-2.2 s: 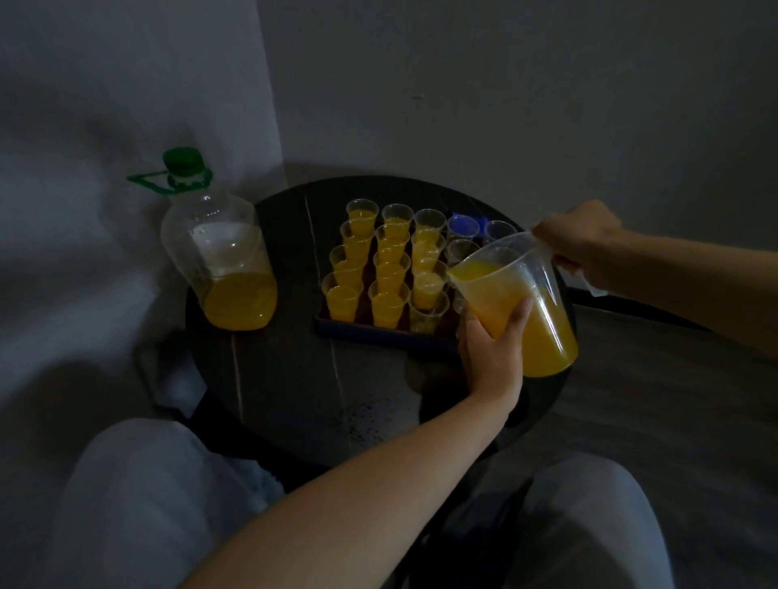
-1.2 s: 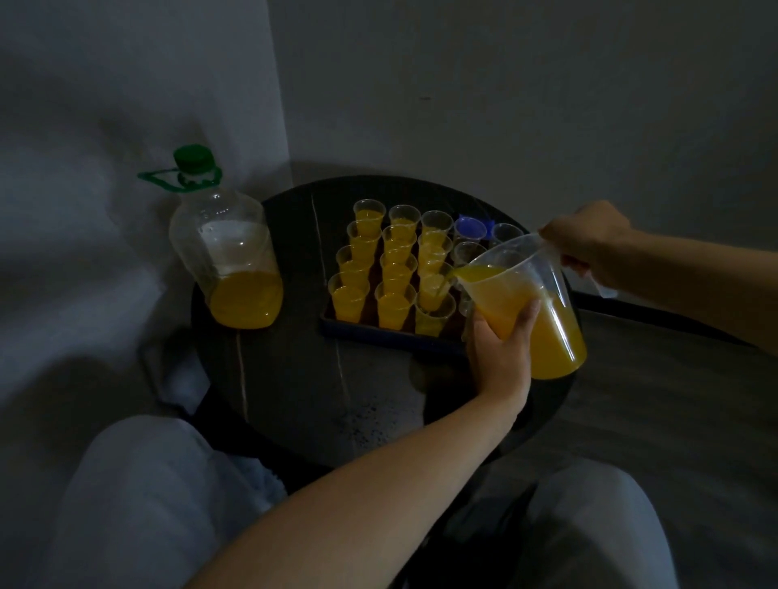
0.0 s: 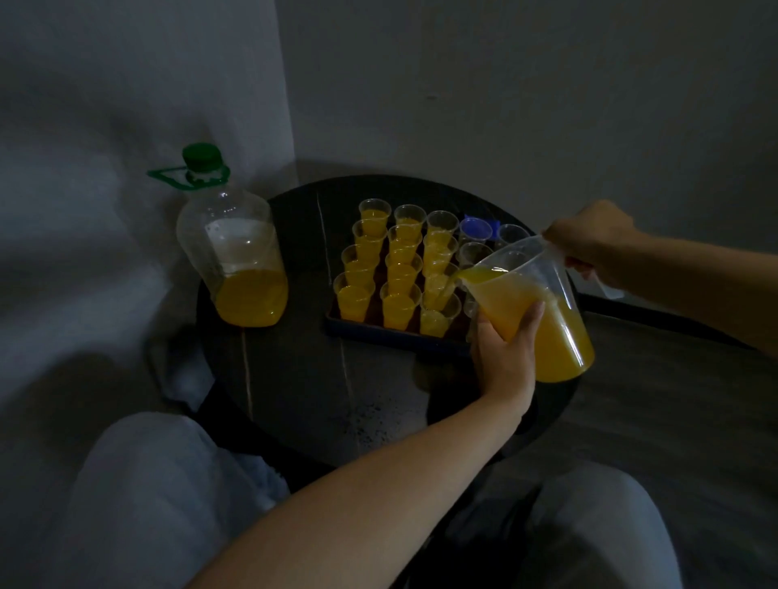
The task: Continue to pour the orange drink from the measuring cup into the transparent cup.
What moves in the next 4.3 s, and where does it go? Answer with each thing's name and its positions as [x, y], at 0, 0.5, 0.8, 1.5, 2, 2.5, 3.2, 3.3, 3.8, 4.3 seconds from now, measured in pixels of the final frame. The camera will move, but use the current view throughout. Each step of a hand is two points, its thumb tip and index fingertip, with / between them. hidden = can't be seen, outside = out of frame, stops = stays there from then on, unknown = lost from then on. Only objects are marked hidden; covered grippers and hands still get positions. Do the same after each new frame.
clear plastic measuring cup: [530, 308] [531, 310] [532, 312] [537, 314] [531, 307] [543, 253] [567, 208] [564, 208] [551, 214] [551, 215]
left hand: [556, 304]/[503, 293] [551, 301]/[499, 296] [549, 308]/[508, 303] [550, 308]/[508, 304] [557, 304]/[504, 292] [580, 243]/[506, 229] [594, 193]/[540, 200] [591, 193]/[538, 202] [569, 205]/[531, 210] [568, 199]/[533, 216]
right hand: [548, 228]/[554, 245] [545, 231]/[551, 247] [544, 234]/[553, 250] [549, 234]/[557, 250] [553, 231]/[560, 249] [584, 177]/[583, 200] [600, 149]/[596, 169] [598, 148]/[593, 169] [579, 151]/[576, 173] [574, 155]/[573, 171]

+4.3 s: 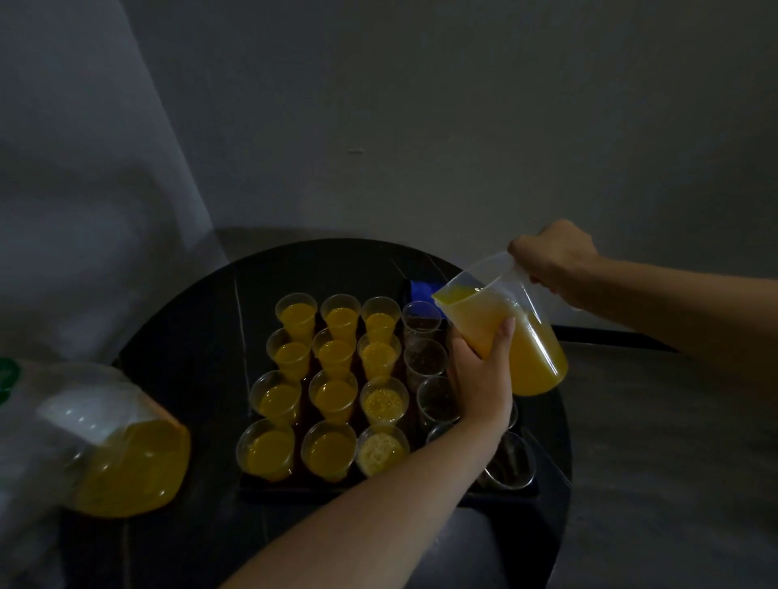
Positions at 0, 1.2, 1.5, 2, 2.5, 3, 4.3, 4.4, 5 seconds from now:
clear plastic measuring cup: [503, 324] [509, 322] [508, 322] [510, 323] [510, 326] [510, 325] [515, 369] [518, 371] [528, 382]
left hand: [521, 318]/[483, 317] [510, 346]/[488, 322] [510, 348]/[483, 318] [512, 350]/[484, 319] [509, 354]/[480, 317] [513, 352]/[489, 320] [494, 410]/[473, 359] [495, 412]/[474, 361] [499, 418]/[484, 373]
right hand: [520, 245]/[522, 267] [509, 238]/[513, 260] [510, 239]/[512, 260] [513, 239]/[518, 259] [512, 240]/[515, 259] [515, 237]/[519, 257] [541, 274]/[537, 299] [541, 274]/[540, 298] [537, 282]/[536, 299]

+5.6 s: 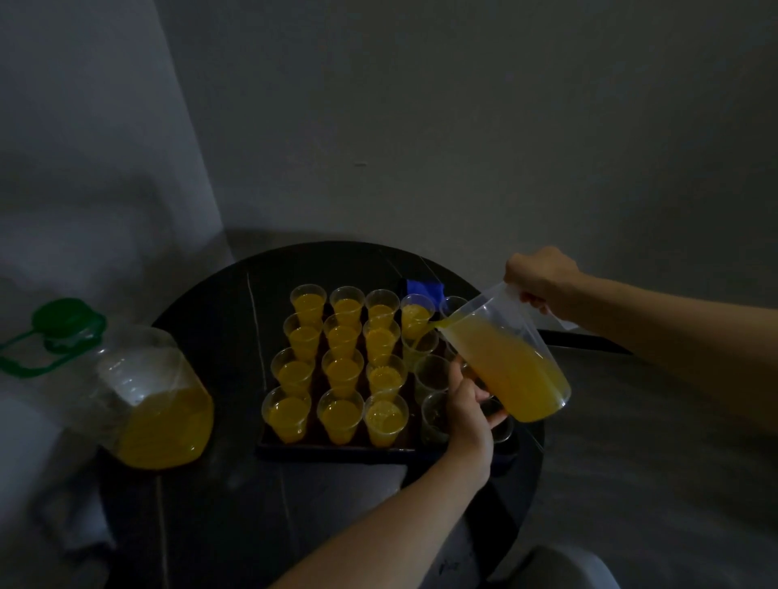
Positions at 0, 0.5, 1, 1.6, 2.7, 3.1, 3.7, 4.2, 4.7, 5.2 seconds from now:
clear plastic measuring cup: [504, 352] [505, 350] [507, 347] [505, 343] [502, 339] [497, 336] [522, 383] [533, 396] [538, 399] [529, 398]
left hand: [482, 388]/[470, 349] [487, 385]/[476, 346] [488, 382]/[474, 342] [484, 380]/[472, 342] [481, 373]/[464, 334] [483, 372]/[460, 330] [463, 401]/[478, 377] [468, 425]/[483, 394] stops
right hand: [508, 270]/[510, 284] [513, 269]/[514, 284] [511, 268]/[512, 283] [505, 263]/[509, 277] [511, 259]/[512, 277] [517, 261]/[517, 279] [538, 301]/[539, 319] [550, 314]/[550, 330] [547, 311]/[547, 329] [533, 311]/[534, 328]

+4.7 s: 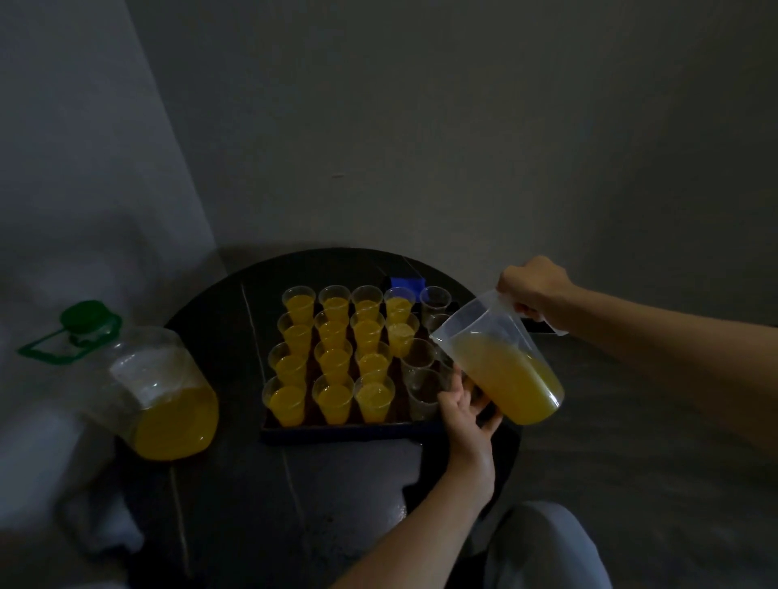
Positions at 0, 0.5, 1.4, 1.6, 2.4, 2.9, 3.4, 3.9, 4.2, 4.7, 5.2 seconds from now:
clear plastic measuring cup: [500, 357] [493, 358] [498, 354] [497, 354] [498, 362] [501, 360] [503, 353] [499, 351] [492, 349] [509, 383] [513, 405]
left hand: [446, 384]/[461, 360] [446, 385]/[457, 360] [453, 384]/[463, 356] [454, 383]/[465, 357] [462, 391]/[466, 363] [467, 390]/[470, 362] [469, 386]/[471, 356] [464, 382]/[465, 353] [460, 381]/[458, 352] [464, 406]/[472, 383] [477, 442]/[475, 405]
right hand: [501, 282]/[503, 297] [490, 284]/[492, 298] [489, 271]/[493, 290] [488, 272]/[494, 289] [486, 282]/[493, 298] [488, 277]/[496, 294] [490, 273]/[497, 287] [492, 272]/[496, 287] [495, 275]/[499, 289] [510, 305]/[514, 319] [509, 323]/[511, 339]

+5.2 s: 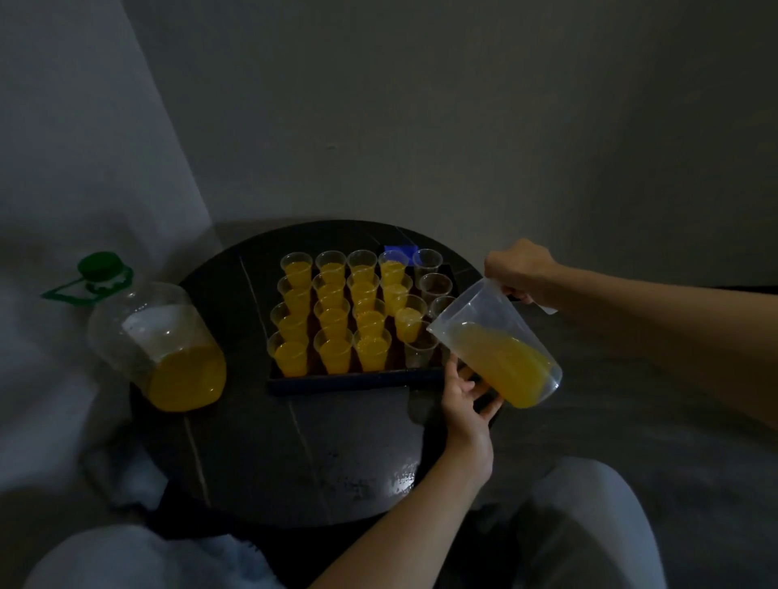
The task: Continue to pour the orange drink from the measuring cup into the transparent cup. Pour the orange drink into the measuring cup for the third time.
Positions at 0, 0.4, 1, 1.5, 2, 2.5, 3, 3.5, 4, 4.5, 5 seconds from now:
clear plastic measuring cup: [496, 342] [495, 345] [489, 339] [488, 337] [488, 339] [489, 337] [489, 338] [488, 336] [475, 309] [307, 210] [190, 180]
left hand: [464, 377]/[461, 347] [464, 379]/[461, 349] [467, 377]/[460, 343] [467, 371]/[461, 339] [470, 376]/[462, 342] [468, 369]/[466, 341] [467, 367]/[466, 342] [467, 367]/[465, 339] [443, 335]/[446, 312] [307, 266]/[297, 243] [220, 251]/[191, 233]
right hand: [490, 268]/[493, 284] [485, 264]/[492, 282] [479, 256]/[488, 276] [477, 254]/[487, 273] [476, 256]/[485, 273] [476, 255]/[488, 272] [475, 256]/[487, 272] [479, 252]/[490, 271] [489, 234]/[494, 256] [367, 157]/[361, 181] [247, 154]/[249, 182]

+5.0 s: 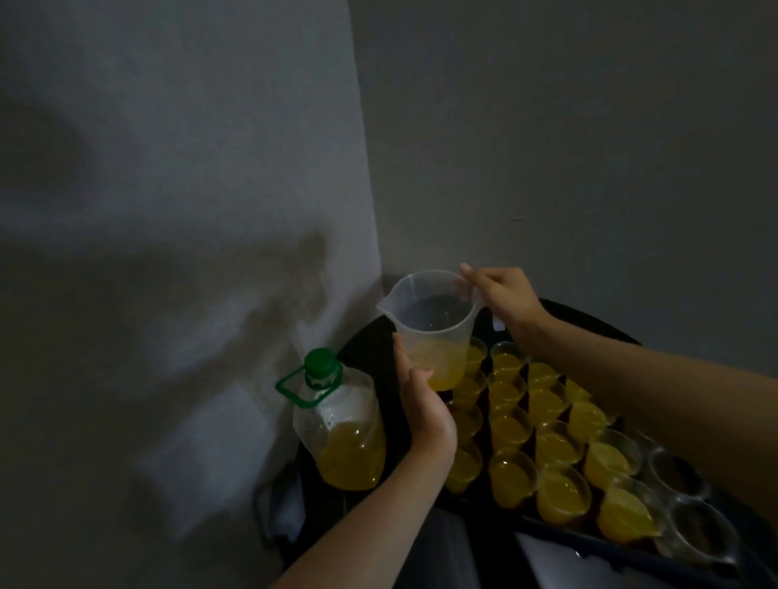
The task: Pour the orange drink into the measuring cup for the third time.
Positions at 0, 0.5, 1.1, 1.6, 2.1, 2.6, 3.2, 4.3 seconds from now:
clear plastic measuring cup: [433, 328] [403, 328] [395, 343] [389, 354] [389, 354] [389, 354] [389, 354] hidden
left hand: [419, 363]/[393, 334] [393, 367]/[374, 350] [397, 374]/[371, 369] [408, 381]/[380, 382] [401, 521]/[349, 474] [369, 434]/[286, 407] [369, 449]/[285, 423] [379, 462]/[315, 424]
right hand: [464, 265]/[458, 291] [422, 293]/[418, 307] [416, 314]/[409, 328] [431, 316]/[441, 297] [383, 382]/[403, 344] [290, 376]/[313, 353] [306, 373]/[311, 349] [318, 376]/[308, 349]

